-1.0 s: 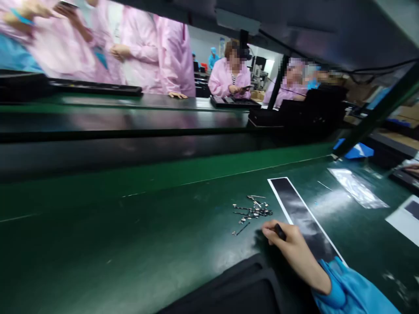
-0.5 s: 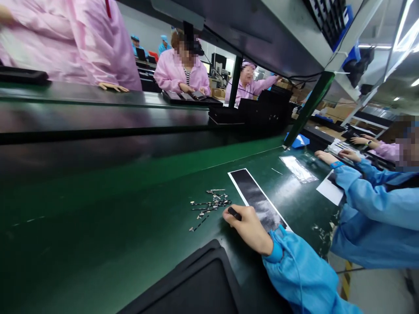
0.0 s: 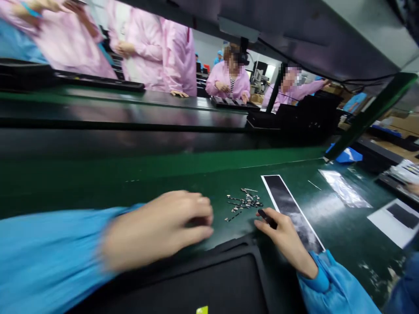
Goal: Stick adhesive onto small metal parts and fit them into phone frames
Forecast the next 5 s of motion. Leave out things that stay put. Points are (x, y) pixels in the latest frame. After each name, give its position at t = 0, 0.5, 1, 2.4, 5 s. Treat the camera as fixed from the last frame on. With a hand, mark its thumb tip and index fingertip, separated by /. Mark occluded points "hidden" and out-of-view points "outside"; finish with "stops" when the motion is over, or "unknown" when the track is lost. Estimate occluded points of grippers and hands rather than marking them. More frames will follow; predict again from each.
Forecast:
black tweezers: (268, 219) (270, 214) (277, 218) (282, 225) hidden
small thin metal part: (234, 216) hidden hidden (255, 212) hidden
right hand: (256, 220)/(255, 220) (258, 213)/(257, 214) (257, 218)/(255, 220) (259, 221)/(257, 231) (276, 229)/(268, 233)

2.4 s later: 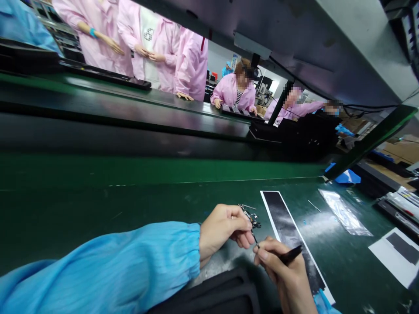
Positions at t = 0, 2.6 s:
left hand: (259, 225)/(250, 229) (260, 250)/(268, 274)
right hand: (258, 250)/(254, 261) (280, 267)/(270, 269)

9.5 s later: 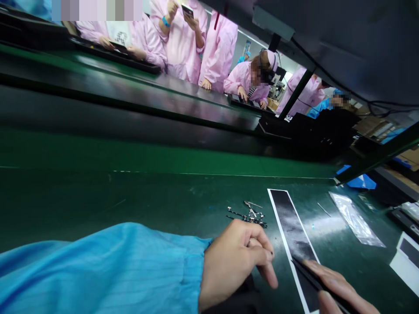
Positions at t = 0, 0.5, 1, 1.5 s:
small thin metal part: (271, 254) (292, 286) outside (303, 310)
left hand: (271, 258)/(274, 261) outside/(293, 312) unknown

